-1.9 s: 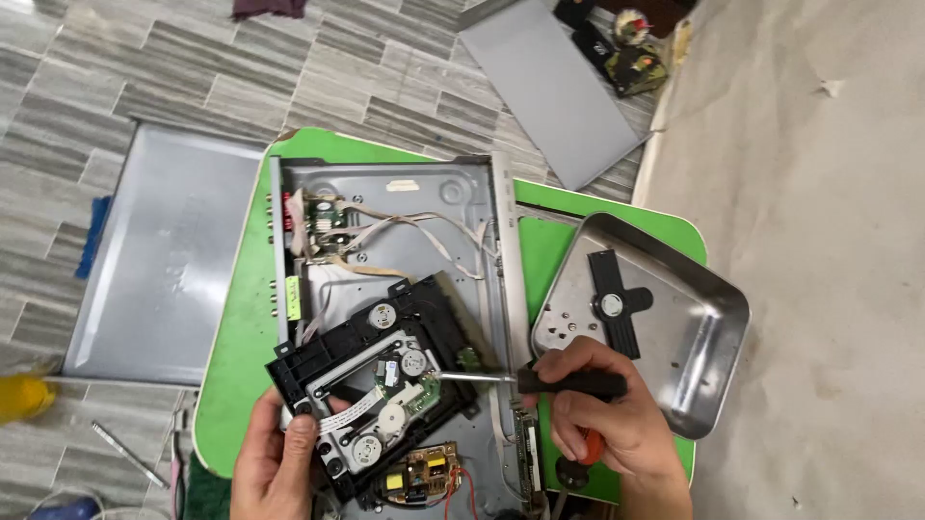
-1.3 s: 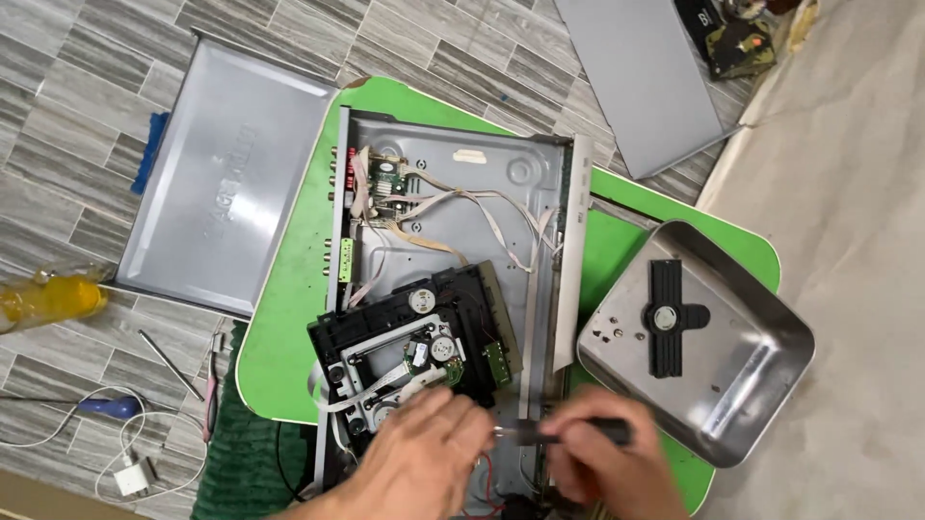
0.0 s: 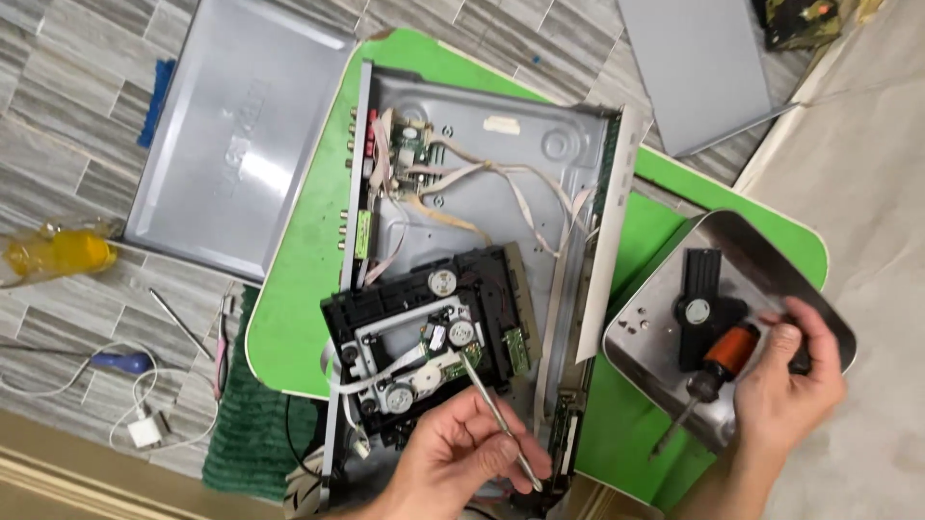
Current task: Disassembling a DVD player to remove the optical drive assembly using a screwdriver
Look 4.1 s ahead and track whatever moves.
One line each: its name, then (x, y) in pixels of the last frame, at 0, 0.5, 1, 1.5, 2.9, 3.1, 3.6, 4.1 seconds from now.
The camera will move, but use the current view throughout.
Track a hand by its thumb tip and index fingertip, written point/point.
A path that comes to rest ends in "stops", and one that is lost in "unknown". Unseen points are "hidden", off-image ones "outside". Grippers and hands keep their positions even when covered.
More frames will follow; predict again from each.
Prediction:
black optical drive assembly: (426, 342) (426, 342) (426, 342) (426, 342) (427, 320) stops
black-handled screwdriver: (793, 344) (579, 484) (571, 475) (551, 476) (512, 328) (510, 326) (500, 330) (474, 324)
metal screwdriver shaft: (500, 419) (469, 406) (452, 419) (469, 430) (469, 312) (472, 310) (465, 316) (453, 314)
left hand: (519, 444)/(518, 435) (482, 416)/(481, 411) (483, 441)/(483, 433) (496, 444)/(503, 443) (448, 378)/(436, 338) stops
right hand: (790, 321)/(789, 302) (577, 495)/(556, 452) (564, 485)/(554, 448) (545, 486)/(538, 454) (525, 342)/(504, 332) (526, 328)/(504, 329) (521, 349)/(496, 341) (494, 335)/(512, 347)

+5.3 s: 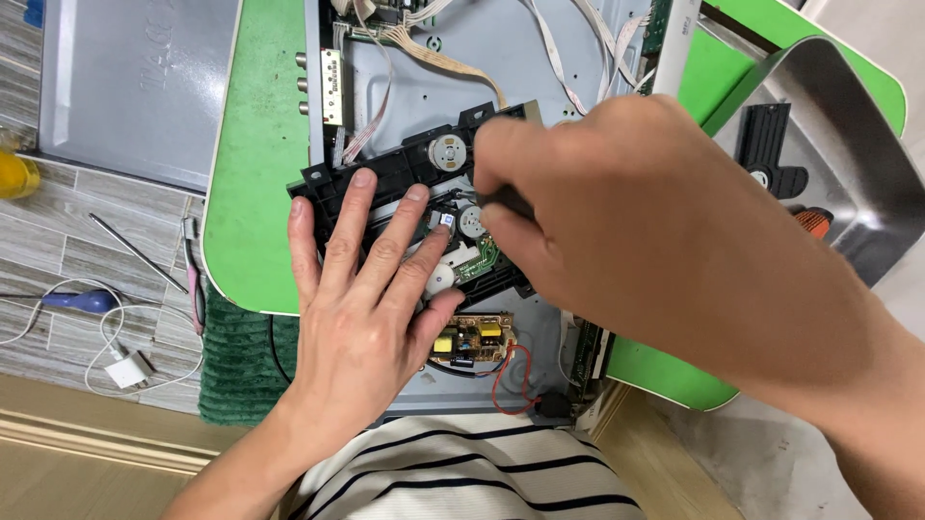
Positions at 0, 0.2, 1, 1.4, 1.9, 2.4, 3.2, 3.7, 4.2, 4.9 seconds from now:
black optical drive assembly: (425, 220) (426, 221) (433, 246) (435, 252) stops
left hand: (463, 288)/(447, 231) (466, 292)/(448, 232) (464, 201)/(471, 207) (504, 215)/(494, 203) (505, 216)/(492, 201) (506, 230)/(484, 207) (440, 205)/(492, 216) (483, 199)/(476, 215) (452, 199)/(434, 233) (489, 207)/(461, 217)
right hand: (508, 198)/(533, 207) (492, 191)/(526, 193) (490, 236)/(588, 233) (548, 224)/(581, 243) (604, 209)/(589, 260) (469, 233)/(579, 220) (470, 190)/(538, 193) (467, 188)/(534, 185) (479, 216)/(532, 225) (531, 224)/(519, 246)

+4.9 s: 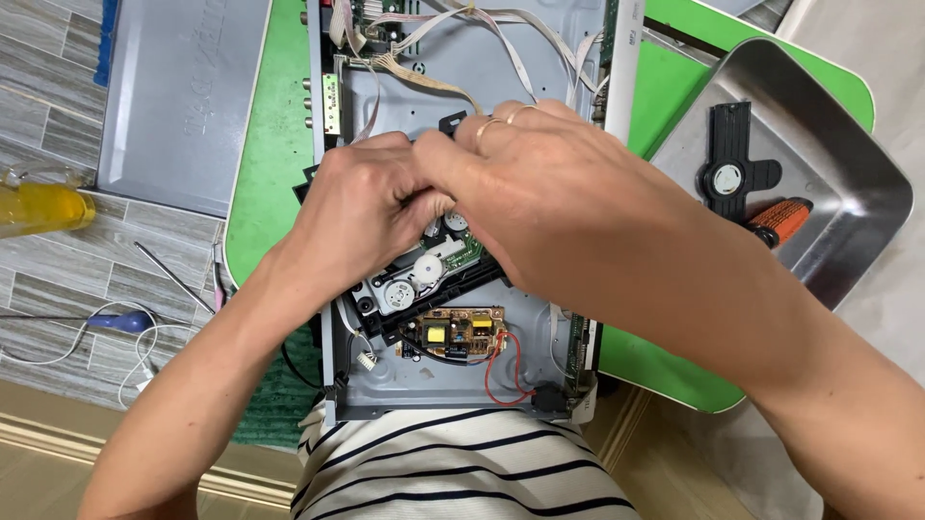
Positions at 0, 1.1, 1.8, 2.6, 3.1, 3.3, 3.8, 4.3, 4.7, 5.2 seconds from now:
black-handled screwdriver: hidden hidden (479, 197) (463, 180) (463, 181) (463, 182) hidden hidden hidden hidden
left hand: (460, 190)/(437, 200) (448, 186)/(430, 200) (484, 195)/(461, 200) (471, 190)/(449, 190) (469, 187)/(445, 196) (471, 189)/(451, 191) (466, 194)/(437, 199) (416, 189)/(444, 208) (418, 189)/(426, 206) (451, 181)/(440, 200)
right hand: (483, 188)/(472, 205) (459, 185)/(484, 179) (513, 193)/(477, 207) (491, 174)/(508, 153) (485, 173)/(503, 160) (487, 178)/(504, 173) (479, 191)/(468, 172) (453, 180)/(478, 141) (463, 181)/(486, 165) (469, 187)/(484, 166)

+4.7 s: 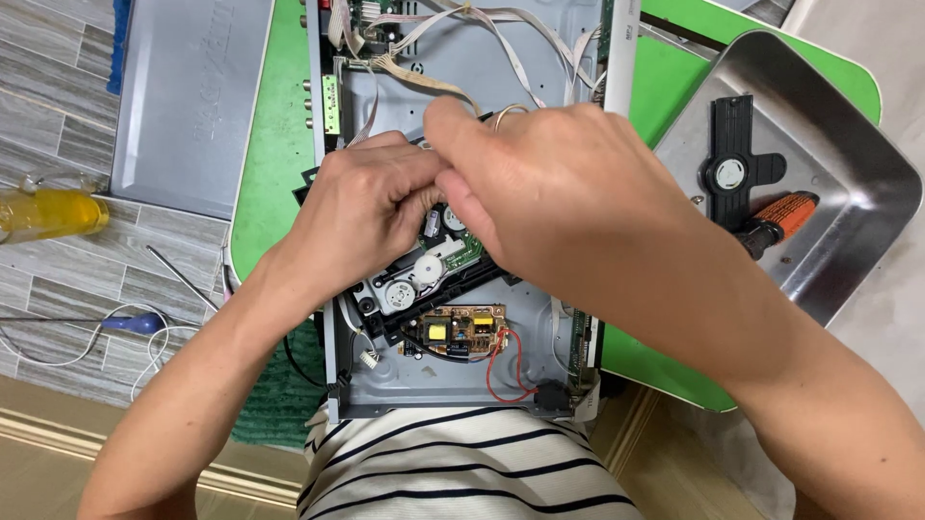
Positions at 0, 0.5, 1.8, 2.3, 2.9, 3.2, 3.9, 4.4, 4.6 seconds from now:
left hand: (415, 187)/(423, 204) (447, 178)/(436, 198) (464, 184)/(450, 196) (472, 193)/(439, 196) (466, 196)/(449, 192) (456, 186)/(431, 197) (466, 190)/(409, 202) (472, 192)/(432, 201) (462, 182)/(442, 193)
right hand: (457, 177)/(478, 161) (463, 183)/(477, 162) (448, 156)/(496, 128) (471, 177)/(474, 176) (473, 160)/(484, 145) (533, 184)/(424, 132) (459, 171)/(468, 136) (493, 173)/(453, 148) (497, 177)/(459, 150)

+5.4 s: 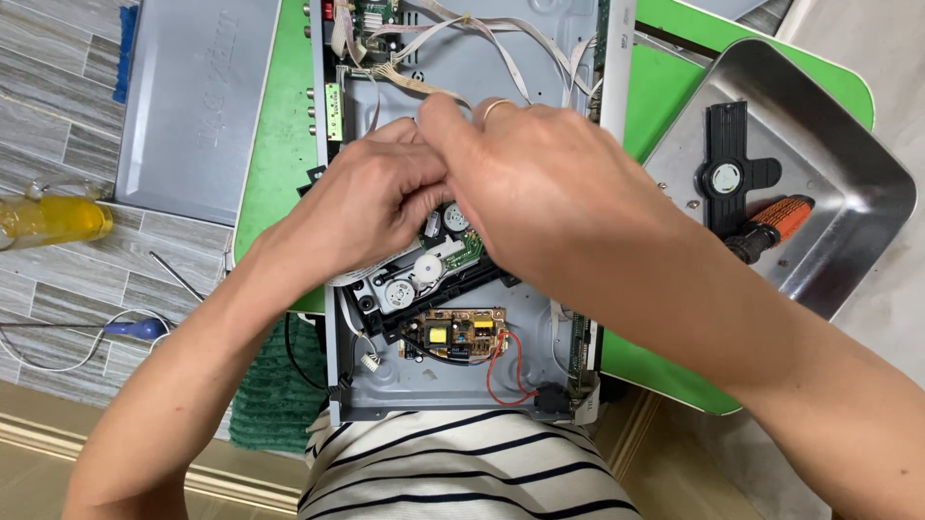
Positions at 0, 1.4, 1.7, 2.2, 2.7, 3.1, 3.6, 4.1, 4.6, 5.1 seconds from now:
black optical drive assembly: (421, 233) (412, 194) (411, 210) (408, 211) (407, 208) (405, 198) (404, 199) stops
black-handled screwdriver: hidden (560, 164) (540, 176) (513, 162) (519, 180) (489, 174) (472, 167) (479, 167) (458, 170) (486, 196)
metal screwdriver shaft: hidden (476, 154) (462, 164) (445, 147) (449, 166) (430, 149) (434, 155) (438, 159) (429, 157) (438, 172)
left hand: (464, 190)/(429, 205) (353, 245)/(264, 156) (354, 245)/(297, 185) (351, 247)/(297, 186) (351, 244)/(299, 182) stops
right hand: (469, 177)/(460, 147) (563, 178)/(569, 157) (547, 189)/(553, 171) (518, 175)/(525, 163) (524, 198)/(530, 181) (476, 197)/(508, 167) (504, 187)/(482, 181) (516, 202)/(491, 182) (492, 203)/(470, 176) (479, 212)/(522, 194)

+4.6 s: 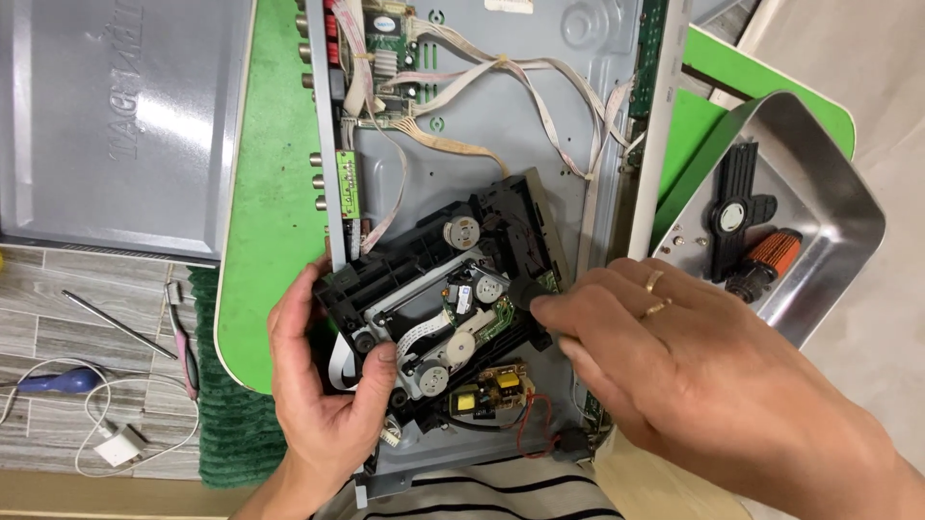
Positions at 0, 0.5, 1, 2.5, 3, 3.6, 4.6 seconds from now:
black-handled screwdriver: (530, 296) (553, 313) (524, 304) (542, 324) (524, 310) (599, 325) (560, 304)
metal screwdriver shaft: (493, 277) (493, 281) (487, 284) (489, 287) (486, 292) (508, 293) (512, 296)
left hand: (383, 347)/(307, 273) (382, 347)/(307, 277) (382, 348)/(305, 277) (381, 351)/(305, 277) (383, 350)/(306, 274) (387, 356)/(288, 290) (494, 382)/(482, 309)
right hand: (576, 341)/(549, 308) (547, 333)/(598, 316) (530, 346)/(581, 347) (506, 357)/(629, 355) (514, 353)/(565, 319) (595, 360)/(618, 321) (585, 330)/(577, 291)

